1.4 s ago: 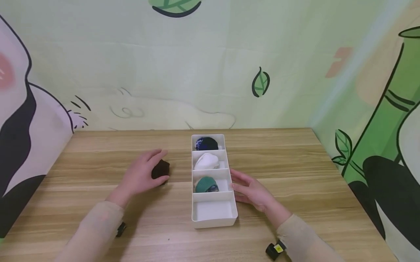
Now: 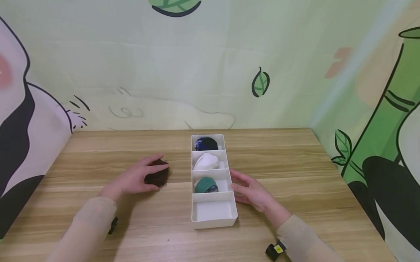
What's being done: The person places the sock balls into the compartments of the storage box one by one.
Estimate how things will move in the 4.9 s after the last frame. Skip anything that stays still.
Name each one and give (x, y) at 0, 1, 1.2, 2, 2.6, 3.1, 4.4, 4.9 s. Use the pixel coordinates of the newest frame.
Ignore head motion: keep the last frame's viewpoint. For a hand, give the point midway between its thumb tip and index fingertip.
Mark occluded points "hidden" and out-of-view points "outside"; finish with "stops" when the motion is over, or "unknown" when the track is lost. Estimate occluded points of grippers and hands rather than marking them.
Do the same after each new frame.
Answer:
dark brown sock ball: (157, 174) (159, 175) (161, 174) (174, 174) (193, 180) (207, 195) (214, 207) (215, 208)
left hand: (165, 174) (166, 174) (168, 174) (180, 174) (195, 182) (208, 195) (211, 204) (210, 205)

